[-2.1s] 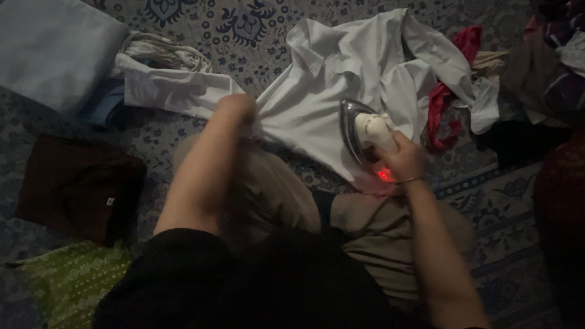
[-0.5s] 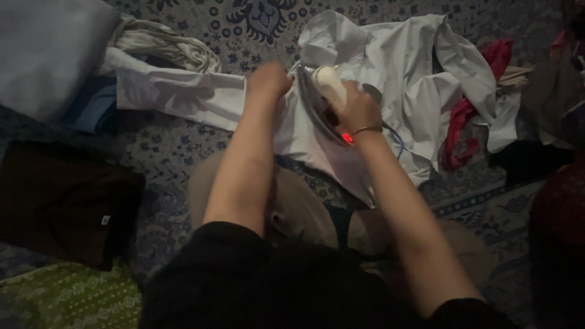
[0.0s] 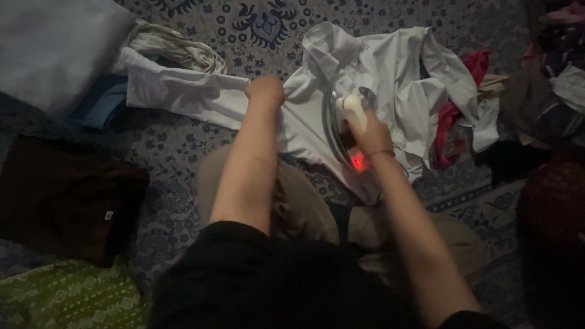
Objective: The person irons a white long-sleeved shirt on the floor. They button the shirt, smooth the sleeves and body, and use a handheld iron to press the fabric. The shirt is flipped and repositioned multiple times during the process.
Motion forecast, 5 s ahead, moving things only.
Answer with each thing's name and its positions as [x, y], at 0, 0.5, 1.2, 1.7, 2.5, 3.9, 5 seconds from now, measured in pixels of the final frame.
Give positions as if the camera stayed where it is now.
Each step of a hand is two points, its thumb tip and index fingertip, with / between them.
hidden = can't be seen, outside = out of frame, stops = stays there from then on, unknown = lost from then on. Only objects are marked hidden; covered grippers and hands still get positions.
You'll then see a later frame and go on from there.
white long-sleeved shirt: [361, 101] [356, 100] [358, 101] [360, 112] [402, 130] outside [358, 95]
clothes iron with red light: [349, 123] [320, 129] [352, 123] [410, 163] [455, 192] [455, 192] [458, 203]
left hand: [277, 92]/[274, 89] [274, 91]/[273, 90] [277, 95]/[276, 92] [307, 104]/[298, 99] [352, 123]/[351, 110] outside [326, 168]/[321, 163]
right hand: [349, 119]/[360, 113] [322, 127]/[334, 116] [351, 117]/[365, 115] [422, 155]/[425, 157] [515, 186]/[525, 181] unknown

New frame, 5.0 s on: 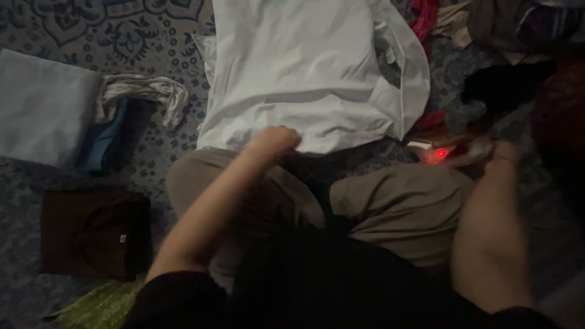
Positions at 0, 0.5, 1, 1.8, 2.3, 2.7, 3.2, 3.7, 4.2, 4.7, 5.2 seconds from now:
white long-sleeved shirt: [297, 73] [302, 79] [299, 78] [298, 81] [297, 76] [297, 71] [288, 68] [290, 66] [288, 67] [283, 69] [276, 71]
clothes iron with red light: [450, 149] [456, 122] [350, 123] [373, 104] [375, 48] [365, 81] [375, 117] [275, 136] [256, 109] [309, 129] [301, 111]
left hand: [292, 148]/[286, 145] [310, 158]/[307, 159] [310, 160]/[309, 160] [322, 161]/[322, 159] [324, 170]/[321, 170] [320, 171]/[318, 168] [230, 135]/[227, 116] [218, 124]/[215, 114] [194, 114]/[194, 115] [175, 109]/[168, 106] [278, 155]/[277, 147]
right hand: [502, 134]/[505, 133] [476, 119]/[475, 116] [358, 128]/[362, 124] [371, 88]/[383, 97] [376, 23]/[382, 38] [365, 64]/[369, 75] [370, 96]/[376, 106] [267, 130]/[274, 119] [242, 100]/[253, 96] [297, 119]/[309, 113] [294, 101]/[308, 102]

